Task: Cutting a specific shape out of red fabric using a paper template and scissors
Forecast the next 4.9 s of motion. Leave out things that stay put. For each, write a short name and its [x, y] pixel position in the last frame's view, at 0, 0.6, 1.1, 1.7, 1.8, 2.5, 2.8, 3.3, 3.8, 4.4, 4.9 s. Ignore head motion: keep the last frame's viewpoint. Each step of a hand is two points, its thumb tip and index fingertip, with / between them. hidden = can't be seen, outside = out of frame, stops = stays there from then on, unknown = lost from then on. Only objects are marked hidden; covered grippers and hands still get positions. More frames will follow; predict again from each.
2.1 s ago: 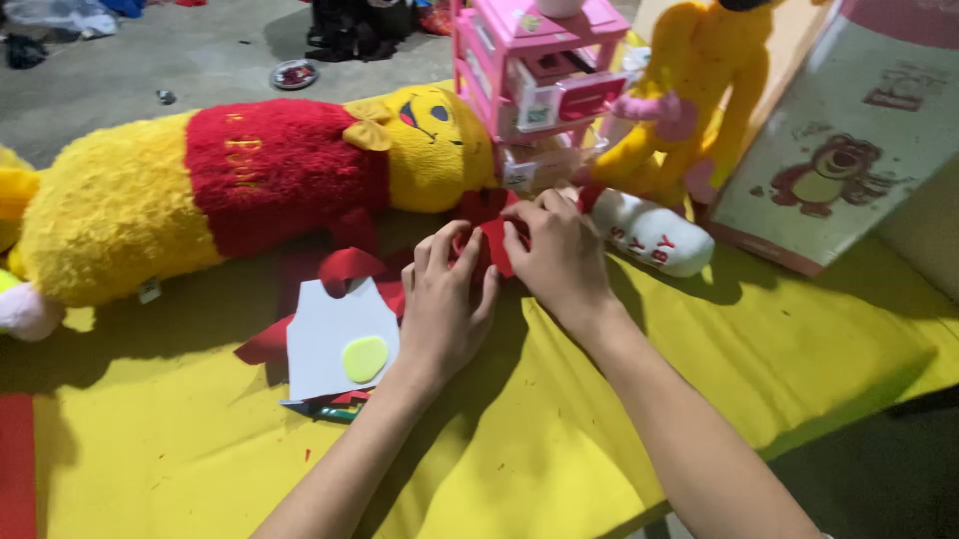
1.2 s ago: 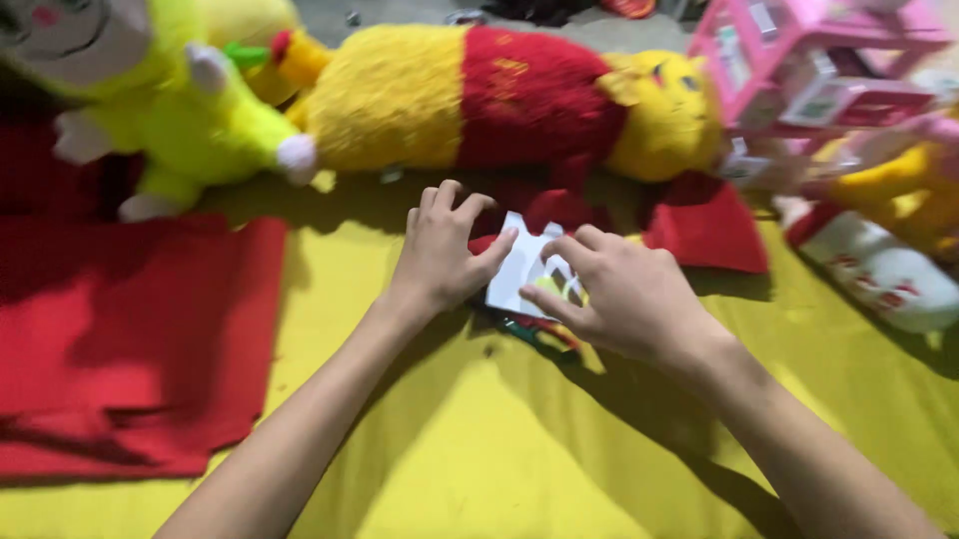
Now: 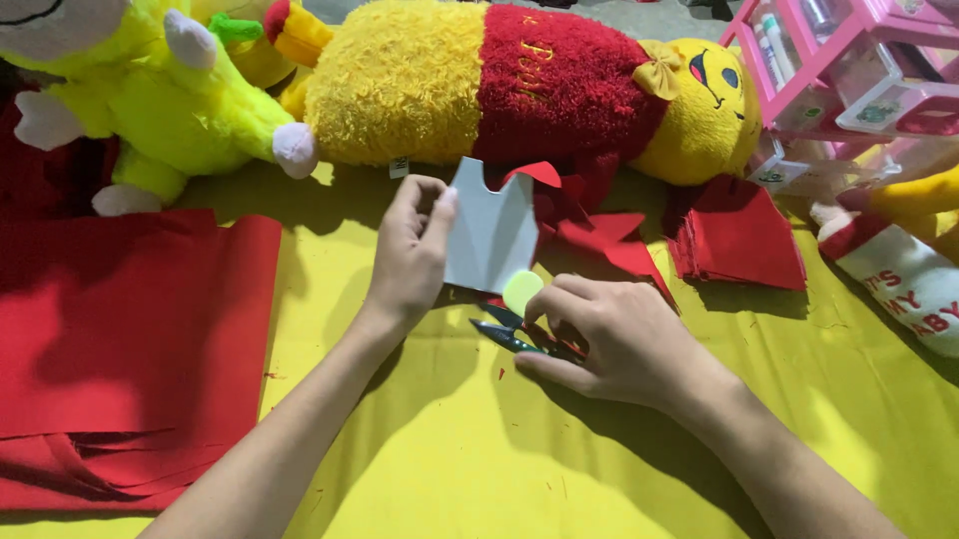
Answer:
white paper template: [489, 229] [480, 224] [537, 254] [541, 273] [539, 269] [558, 258] [550, 261] [544, 260] [557, 278] stops
small black thread snips: [524, 337] [600, 250] [645, 227] [626, 234] [620, 226] [636, 215] [628, 203] [624, 203] [637, 224] [628, 214] [624, 221]
left hand: [445, 193]/[457, 200] [427, 178]/[453, 184] [454, 191]/[507, 210] [502, 245]/[490, 275] [497, 245]/[484, 275] [501, 243]/[506, 248] [493, 235]/[489, 229] [498, 233]/[487, 226] [491, 235]/[490, 232] [486, 224]/[485, 214] [488, 228]/[485, 214]
right hand: [522, 359]/[537, 327] [571, 270]/[570, 247] [588, 236]/[586, 237] [569, 233]/[568, 228] [565, 235]/[564, 227] [596, 217]/[583, 187] [588, 224]/[573, 195] [586, 221]/[571, 212] [582, 223]/[571, 224] [585, 230]/[569, 209] [579, 224]/[562, 205]

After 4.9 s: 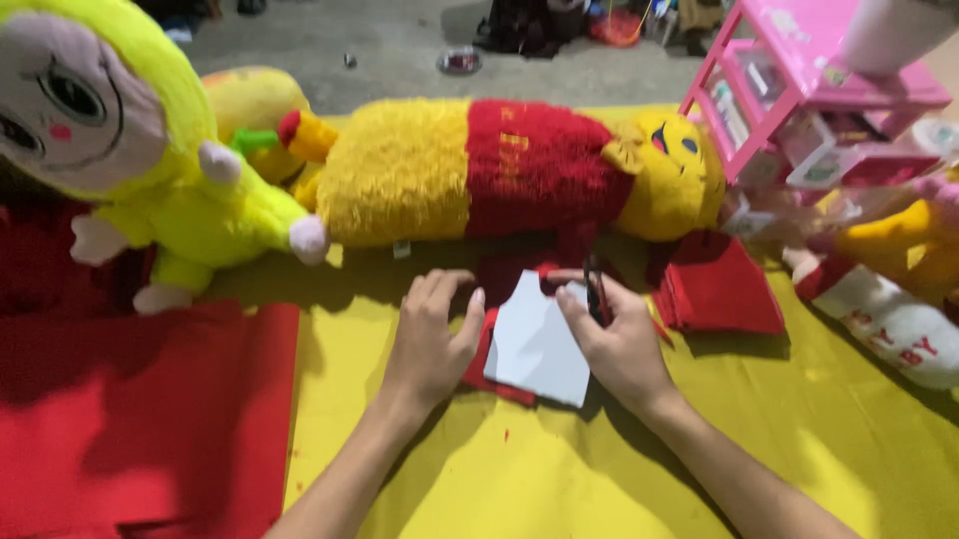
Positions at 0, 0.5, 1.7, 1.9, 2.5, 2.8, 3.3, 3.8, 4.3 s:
white paper template: [538, 340] [550, 323] [547, 339] [542, 344] [532, 362] [537, 347] [530, 350] [532, 353] [551, 353]
small black thread snips: [595, 292] [619, 285] [615, 298] [604, 301] [589, 319] [600, 299] [592, 306] [594, 303] [607, 281]
jagged red fabric scrap: [485, 337] [499, 328] [500, 317] [496, 293] [510, 299] [517, 293] [505, 289] [511, 279] [499, 295]
left hand: [480, 296]/[478, 281] [496, 318]/[478, 305] [485, 320]/[509, 305] [486, 325]/[505, 305] [491, 332]/[512, 294] [481, 318]/[505, 283] [481, 331]/[503, 278] [476, 310]/[496, 257] [458, 304]/[468, 243]
right hand: [561, 288]/[544, 272] [589, 285]/[572, 265] [583, 297]/[566, 279] [571, 297]/[557, 279] [561, 316]/[553, 298] [561, 298]/[551, 284] [552, 302]/[544, 291] [553, 301]/[545, 290] [572, 301]/[566, 300]

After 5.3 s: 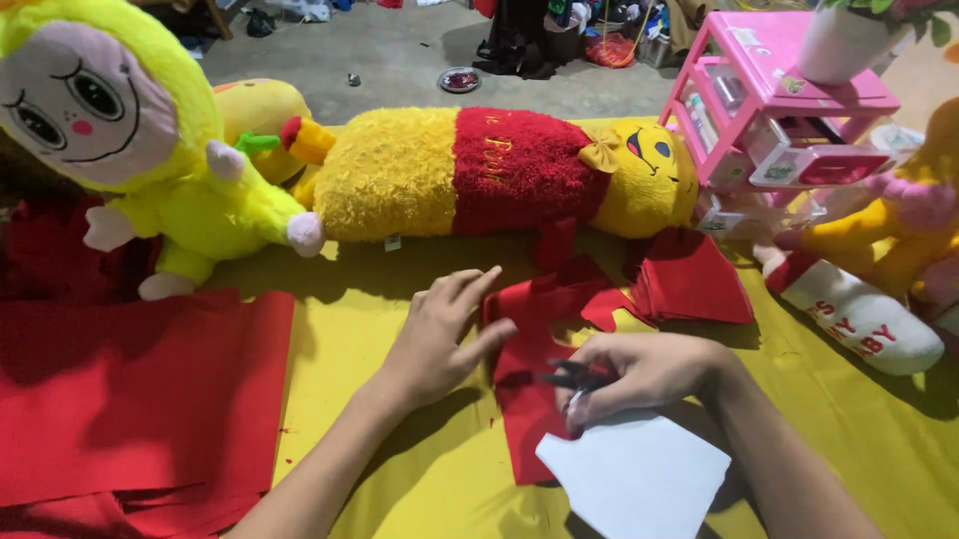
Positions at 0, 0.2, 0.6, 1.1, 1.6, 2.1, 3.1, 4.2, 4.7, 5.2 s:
white paper template: [635, 476] [622, 473] [564, 373] [520, 388] [513, 389] [508, 378] [526, 419] [537, 356] [541, 348] [560, 343]
yellow-green tailor's chalk: hidden hidden hidden hidden hidden hidden [507, 355] [507, 355] [507, 352] [544, 310]
small black thread snips: [578, 380] [557, 370] [576, 303] [556, 320] [576, 318] [593, 307] [561, 310] [538, 374] [537, 375] [577, 320]
jagged red fabric scrap: [539, 344] [530, 348] [480, 298] [491, 320] [479, 329] [475, 332] [451, 308] [434, 293] [434, 293] [445, 293]
left hand: [506, 334]/[499, 279] [487, 335]/[494, 317] [441, 278]/[444, 251] [466, 324]/[483, 297] [467, 337]/[455, 316] [460, 324]/[476, 288] [401, 283]/[433, 269] [502, 381]/[511, 341] [501, 369]/[504, 337] [476, 337]/[482, 294]
right hand: [568, 417]/[565, 426] [556, 412]/[557, 411] [559, 325]/[550, 317] [556, 335]/[538, 317] [560, 328]/[536, 303] [567, 307]/[558, 300] [539, 334]/[541, 336] [542, 392]/[528, 342] [561, 381]/[522, 347] [567, 319]/[559, 308]

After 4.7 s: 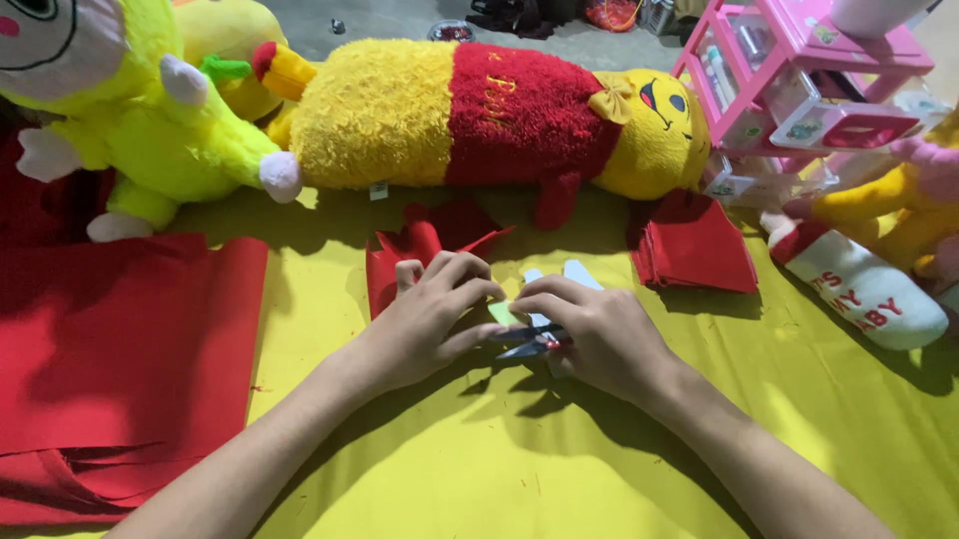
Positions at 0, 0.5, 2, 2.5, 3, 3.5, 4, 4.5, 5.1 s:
white paper template: [560, 299] [588, 292] stops
yellow-green tailor's chalk: [503, 313] [546, 271] [556, 264] stops
small black thread snips: [533, 340] [579, 283] [519, 333] [521, 394] [544, 340] [578, 307] [611, 272] [606, 275] [581, 282]
jagged red fabric scrap: [427, 247] [439, 249] [446, 255] [441, 303] [470, 322] [479, 319] [524, 335] [519, 319] [488, 307]
left hand: [496, 331]/[500, 298] [470, 297]/[478, 252] [383, 208]/[416, 212] [354, 203]/[407, 236] [405, 220]/[447, 213] [445, 243]/[424, 188] [425, 230]/[398, 179] [479, 317]/[456, 242] [532, 360]/[537, 294]
right hand: [558, 346]/[519, 309] [568, 282]/[560, 270] [520, 351]/[517, 324] [526, 398]/[515, 384] [505, 335]/[489, 304] [529, 329]/[514, 308] [560, 298]/[546, 271] [574, 283]/[566, 273] [564, 298]/[577, 252]

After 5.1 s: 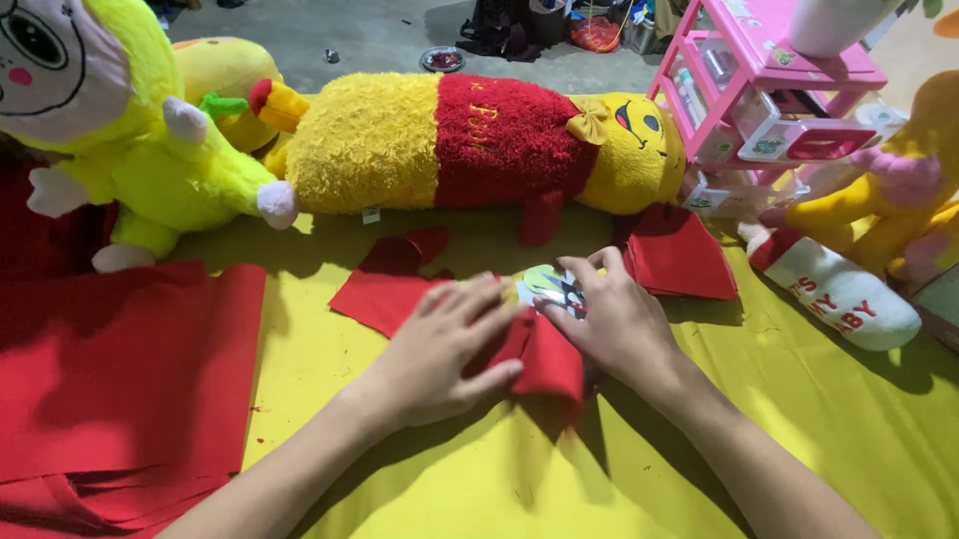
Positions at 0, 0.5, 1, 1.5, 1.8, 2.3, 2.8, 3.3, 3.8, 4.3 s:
white paper template: [551, 308] [552, 311] [568, 252] [510, 314] [494, 319] [489, 314] [437, 282] [454, 278] [553, 277] [566, 315]
yellow-green tailor's chalk: [542, 280] [550, 281] [633, 203] [555, 259] [527, 302] [498, 305] [440, 268] [450, 270] [564, 260] [581, 301]
small black thread snips: [566, 295] [583, 281] [685, 229] [608, 262] [565, 305] [568, 302] [584, 291] [599, 280] [614, 270] [611, 277]
jagged red fabric scrap: [472, 322] [485, 325] [488, 332] [435, 300] [435, 300] [435, 300] [478, 358] [476, 359] [474, 350] [486, 361]
left hand: [519, 373]/[523, 308] [514, 386]/[527, 326] [521, 382]/[530, 311] [495, 322]/[505, 286] [501, 319]/[504, 293] [505, 308]/[499, 310] [447, 257]/[445, 277] [451, 264]/[451, 259] [453, 299]/[430, 269] [521, 395]/[482, 282]
right hand: [551, 311]/[561, 266] [553, 298]/[567, 257] [622, 219]/[627, 218] [538, 283]/[550, 252] [512, 329]/[515, 260] [515, 316]/[517, 256] [529, 357]/[535, 369] [574, 268]/[575, 256] [561, 259]/[562, 271] [581, 304]/[576, 313]

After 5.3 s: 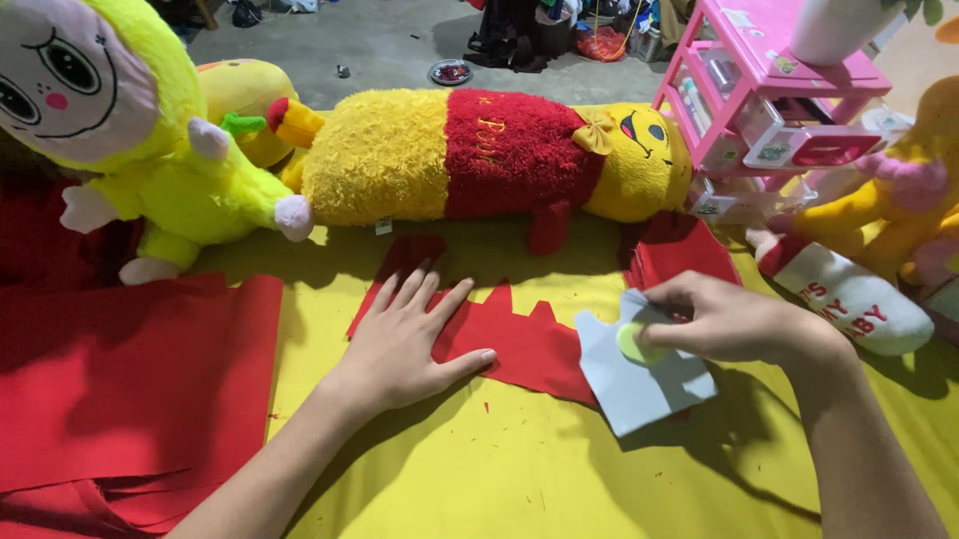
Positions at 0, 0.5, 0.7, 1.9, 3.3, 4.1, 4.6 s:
white paper template: [641, 367] [545, 376] [557, 376] [514, 329] [455, 337] [473, 344] [476, 346]
yellow-green tailor's chalk: [640, 343] [551, 349] [562, 346] [555, 287] [588, 301] [551, 313] [558, 313]
small black thread snips: hidden hidden [567, 318] [583, 281] [588, 310] [556, 331] [560, 329]
jagged red fabric scrap: [502, 337] [472, 333] [471, 335] [522, 338] stops
left hand: [491, 358]/[467, 280] [447, 308]/[419, 266] [449, 310]/[427, 264] [491, 319]/[477, 249] [449, 365]/[453, 316] [469, 380]/[463, 327] [470, 386]/[466, 328]
right hand: [636, 338]/[642, 344] [549, 344]/[541, 364] [570, 343]/[575, 368] [570, 286]/[559, 308] [577, 324]/[597, 329] [561, 350]/[558, 320] [563, 347]/[552, 300]

